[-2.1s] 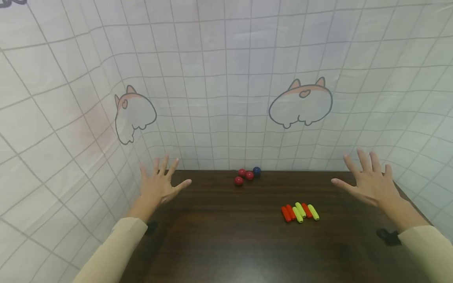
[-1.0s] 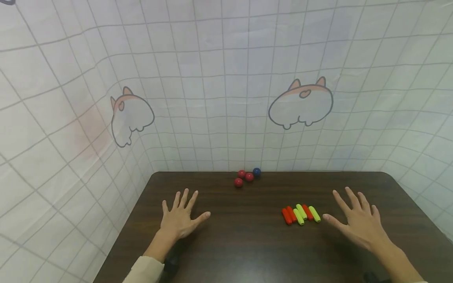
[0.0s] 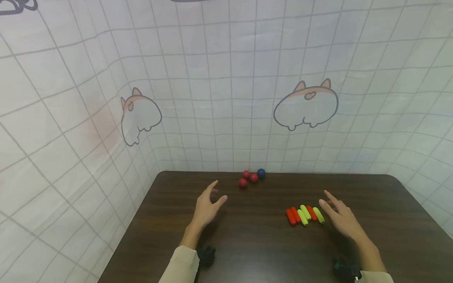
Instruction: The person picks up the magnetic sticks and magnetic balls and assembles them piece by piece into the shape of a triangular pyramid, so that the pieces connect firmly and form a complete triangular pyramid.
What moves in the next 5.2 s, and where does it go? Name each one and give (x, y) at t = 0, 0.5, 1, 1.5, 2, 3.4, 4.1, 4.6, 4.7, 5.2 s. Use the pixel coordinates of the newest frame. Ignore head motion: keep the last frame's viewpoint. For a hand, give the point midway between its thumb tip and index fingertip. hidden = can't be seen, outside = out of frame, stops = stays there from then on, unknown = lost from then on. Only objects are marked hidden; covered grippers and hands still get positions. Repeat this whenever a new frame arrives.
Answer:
red magnetic ball: (243, 183) (243, 183) (243, 183) (243, 183) (243, 183) (239, 196) (243, 201) (248, 201) stops
yellow magnetic stick: (319, 215) (319, 215) (319, 212) (323, 213) (328, 211) (315, 205) (283, 197) (267, 198) (266, 199) (262, 201)
left hand: (222, 186) (232, 187) (239, 183) (244, 179) (245, 180) (240, 194) (244, 199) (249, 200) stops
right hand: (319, 194) (313, 199) (315, 203) (318, 205) (320, 204) (311, 198) (283, 194) (270, 195) (268, 196) (265, 198)

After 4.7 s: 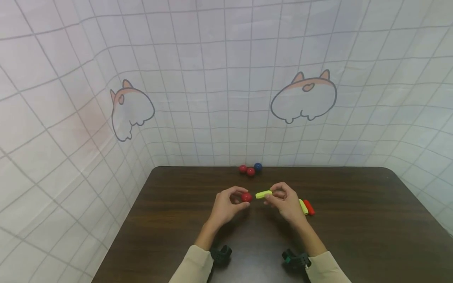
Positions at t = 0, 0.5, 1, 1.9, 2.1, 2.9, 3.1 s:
red magnetic ball: (246, 197) (247, 198) (247, 200) (236, 203) (231, 203) (225, 204) (225, 204)
yellow magnetic stick: (263, 194) (260, 197) (259, 198) (248, 200) (243, 200) (237, 200) (237, 200)
left hand: (247, 196) (247, 196) (248, 197) (241, 200) (236, 200) (230, 201) (230, 202)
right hand: (266, 191) (263, 193) (262, 194) (266, 193) (270, 192) (266, 183) (260, 178)

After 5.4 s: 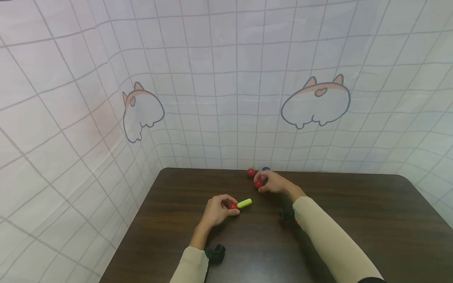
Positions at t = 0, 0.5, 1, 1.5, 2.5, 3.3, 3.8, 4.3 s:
red magnetic ball: (233, 207) (233, 207) (232, 207) (233, 207) (234, 208) (235, 209) (238, 216) (241, 223)
red magnetic ball: (258, 185) (260, 186) (264, 187) (263, 193) (257, 199) (258, 201) (258, 202) (252, 202)
right hand: (255, 185) (256, 187) (259, 187) (258, 192) (253, 198) stops

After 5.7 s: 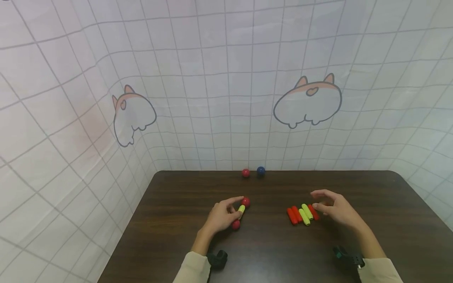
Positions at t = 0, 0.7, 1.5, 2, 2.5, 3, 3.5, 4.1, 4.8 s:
red magnetic ball: (236, 225) (236, 225) (236, 225) (236, 225) (236, 225) (236, 225) (236, 225) (236, 225) (245, 238)
yellow magnetic stick: (241, 211) (241, 211) (241, 211) (241, 211) (241, 211) (241, 211) (241, 211) (241, 211) (244, 223)
red magnetic stick: (314, 212) (315, 210) (317, 207) (315, 204) (302, 201) (273, 209) (257, 209) (254, 209) (253, 213)
right hand: (308, 197) (311, 204) (312, 204) (310, 200) (298, 197) (270, 205) (254, 205) (253, 206) (253, 210)

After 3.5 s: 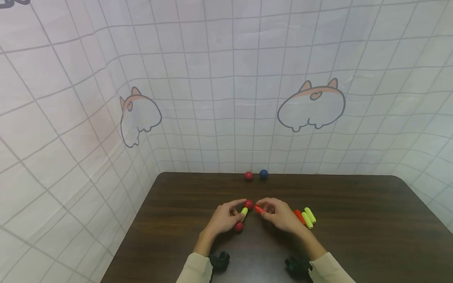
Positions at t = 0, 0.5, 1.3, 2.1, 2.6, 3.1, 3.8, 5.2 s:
red magnetic ball: (239, 226) (239, 226) (248, 240) (250, 240) (255, 239) (262, 235) (257, 236) (257, 236)
yellow magnetic stick: (243, 214) (243, 214) (247, 226) stops
red magnetic ball: (248, 204) (248, 204) (246, 212) (245, 213) (243, 214) (241, 214) stops
red magnetic stick: (260, 211) (257, 211) (256, 215) (255, 215) (256, 216) (254, 214) stops
right hand: (257, 207) (256, 208) (256, 212) (256, 212) (258, 210) (267, 200) (278, 188) (260, 176)

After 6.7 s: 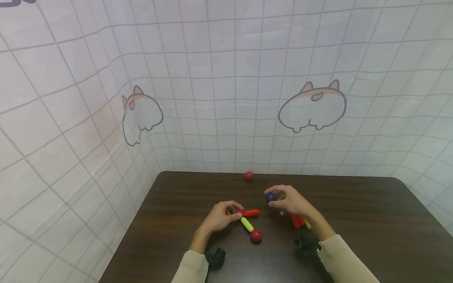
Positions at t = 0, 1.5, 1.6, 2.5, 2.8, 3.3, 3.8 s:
red magnetic ball: (256, 236) (256, 236) (256, 236) (265, 227) stops
blue magnetic ball: (271, 197) (265, 213) (265, 213) (262, 206) stops
right hand: (265, 197) (260, 211) (260, 211) (261, 204) (268, 198) (300, 191) (304, 206)

